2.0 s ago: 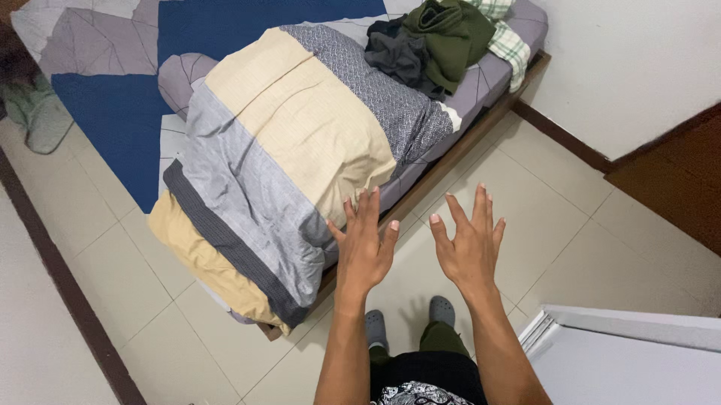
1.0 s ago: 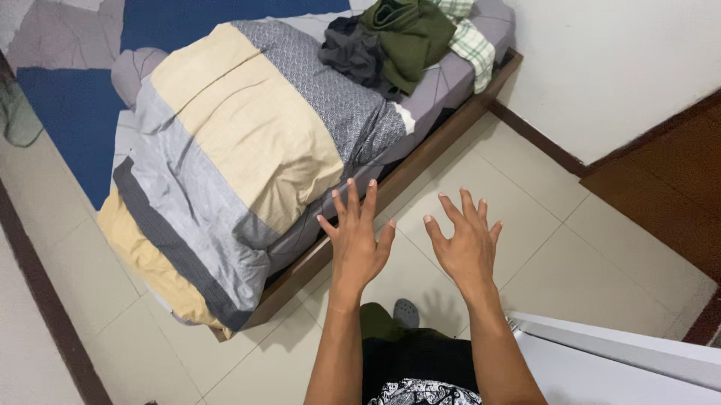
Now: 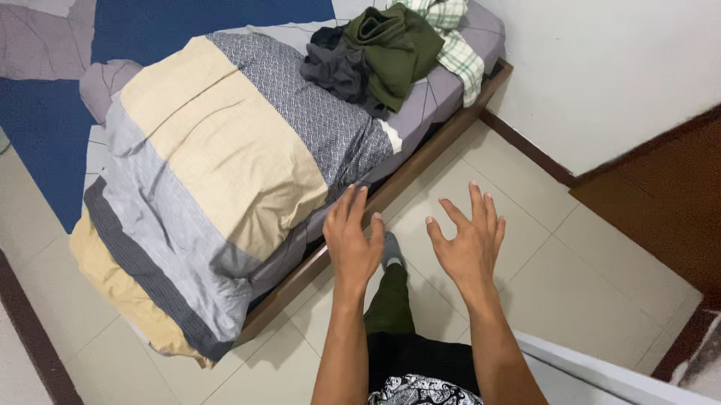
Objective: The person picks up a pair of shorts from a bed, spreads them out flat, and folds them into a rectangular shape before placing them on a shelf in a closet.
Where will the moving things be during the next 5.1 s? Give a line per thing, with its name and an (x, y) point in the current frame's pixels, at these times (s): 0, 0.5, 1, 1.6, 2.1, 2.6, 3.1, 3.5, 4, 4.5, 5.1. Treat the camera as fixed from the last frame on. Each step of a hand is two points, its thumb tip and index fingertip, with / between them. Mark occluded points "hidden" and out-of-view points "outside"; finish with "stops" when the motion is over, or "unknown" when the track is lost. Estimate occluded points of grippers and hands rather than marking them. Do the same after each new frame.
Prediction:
left hand: (375, 217)/(364, 190) (394, 135)/(381, 107) (390, 84)/(376, 55) (382, 69)/(368, 45) (376, 38)/(360, 19) outside outside outside (401, 10)/outside (393, 42)/(380, 27) (391, 37)/(387, 32)
right hand: (429, 223)/(440, 203) (438, 144)/(450, 126) (431, 86)/(443, 69) (417, 72)/(427, 54) (405, 41)/(411, 20) outside outside outside (413, 10)/outside (402, 37)/(400, 25) (403, 37)/(401, 29)

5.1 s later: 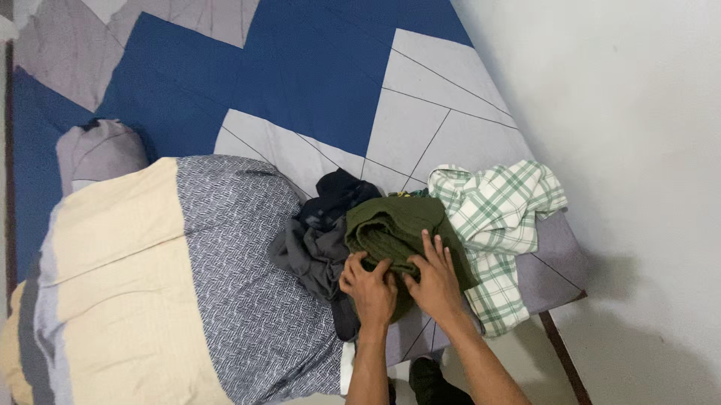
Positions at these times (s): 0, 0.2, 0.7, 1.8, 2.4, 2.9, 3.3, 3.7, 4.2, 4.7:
olive green drawstring shorts: (401, 239) (403, 244) (403, 260) (374, 296) (377, 294) (383, 285) (385, 302) (393, 303) stops
left hand: (388, 274)/(388, 262) (381, 297)/(380, 280) (374, 346)/(376, 326) (310, 361)/(321, 341) (334, 316)/(330, 299) (353, 321)/(351, 317) (364, 345)/(354, 331) (365, 348)/(372, 343) (368, 359)/(368, 354) (365, 349)/(365, 339)
right hand: (407, 277)/(412, 260) (398, 298)/(403, 288) (391, 321)/(393, 307) (367, 298)/(362, 281) (365, 306)/(352, 283) (393, 307)/(382, 286) (400, 319)/(404, 307) (406, 353)/(409, 315) (405, 357)/(411, 324) (410, 354)/(409, 325)

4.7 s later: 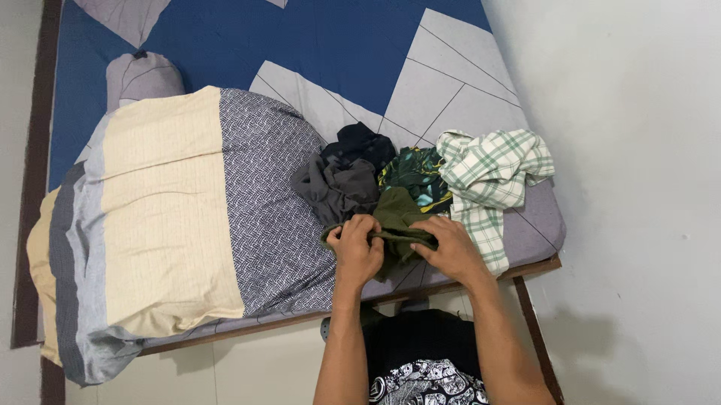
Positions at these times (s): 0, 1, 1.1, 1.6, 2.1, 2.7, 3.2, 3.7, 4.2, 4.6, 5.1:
olive green drawstring shorts: (397, 226) (407, 223) (408, 223) (412, 224) (418, 232) (416, 282) (422, 369) outside outside outside outside
left hand: (375, 239)/(377, 231) (399, 225)/(398, 216) (397, 224)/(396, 216) (398, 226)/(398, 218) (404, 252)/(400, 230) (401, 320)/(399, 299) outside/(406, 391) outside outside outside outside
right hand: (411, 248)/(413, 227) (419, 230)/(424, 214) (421, 230)/(426, 217) (427, 237)/(432, 232) (448, 246)/(452, 243) (466, 307)/(463, 291) (485, 393)/(477, 378) outside outside outside outside

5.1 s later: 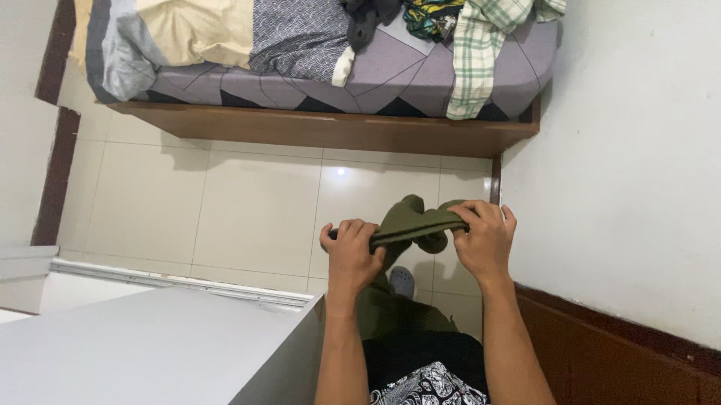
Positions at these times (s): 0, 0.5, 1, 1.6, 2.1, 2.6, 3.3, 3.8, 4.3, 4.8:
olive green drawstring shorts: (410, 227) (363, 186) (307, 130) (258, 94) (228, 68) (174, 14) outside outside outside outside
left hand: (382, 250)/(377, 230) (329, 207)/(325, 190) (273, 146)/(268, 131) (217, 117)/(208, 94) (187, 88)/(179, 66) (132, 36)/(125, 15) outside outside outside outside
right hand: (452, 224)/(449, 214) (409, 186)/(402, 174) (366, 126)/(347, 109) (309, 79)/(293, 62) (280, 51)/(262, 35) outside outside outside outside outside

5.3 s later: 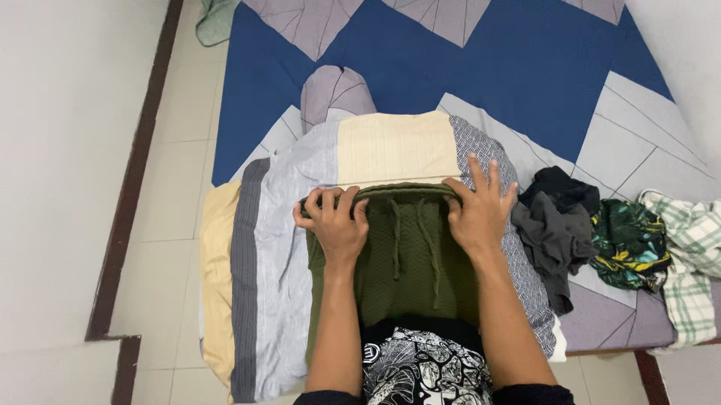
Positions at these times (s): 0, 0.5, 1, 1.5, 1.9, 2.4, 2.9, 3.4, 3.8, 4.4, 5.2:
olive green drawstring shorts: (408, 256) (397, 235) (394, 235) (397, 232) (397, 233) (397, 237) (398, 250) (397, 253) stops
left hand: (362, 199)/(357, 193) (360, 179)/(356, 175) (360, 183)/(354, 175) (361, 183)/(356, 180) (379, 198)/(367, 180) (382, 208)/(370, 186) (387, 245)/(380, 225) (391, 292)/(384, 268) (393, 321)/(385, 294) (394, 338)/(381, 303) (458, 334)/(429, 313)
right hand: (450, 204)/(446, 185) (432, 185)/(429, 173) (420, 182)/(420, 171) (430, 181)/(428, 176) (407, 194)/(408, 181) (408, 203)/(409, 184) (412, 233)/(418, 213) (416, 274)/(422, 253) (422, 297)/(429, 275) (425, 303)/(431, 278) (477, 294)/(465, 273)

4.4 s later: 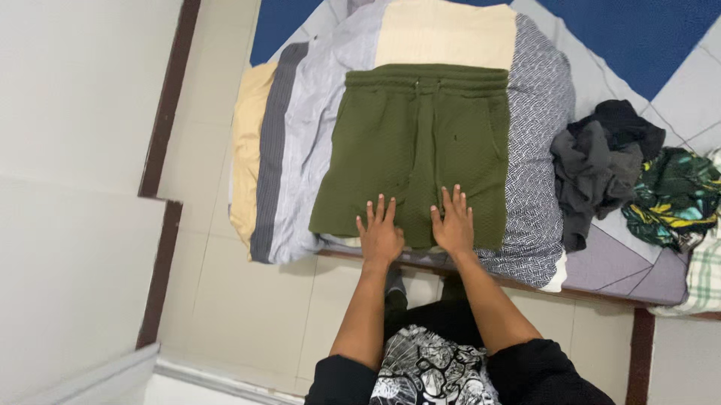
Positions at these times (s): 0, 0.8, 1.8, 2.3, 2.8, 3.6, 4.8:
olive green drawstring shorts: (415, 158) (419, 158) (426, 155) (425, 160) (432, 155) (434, 162) (421, 149)
left hand: (396, 232)/(391, 199) (457, 241)/(435, 216) (528, 233)/(519, 219) (528, 243)/(523, 231) (546, 232)/(545, 222) (492, 238)/(476, 225) (347, 217)/(330, 210)
right hand: (433, 207)/(445, 187) (487, 211)/(482, 189) (514, 203)/(510, 195) (498, 171)/(507, 173) (525, 159)/(534, 155) (493, 200)/(500, 172) (354, 202)/(346, 187)

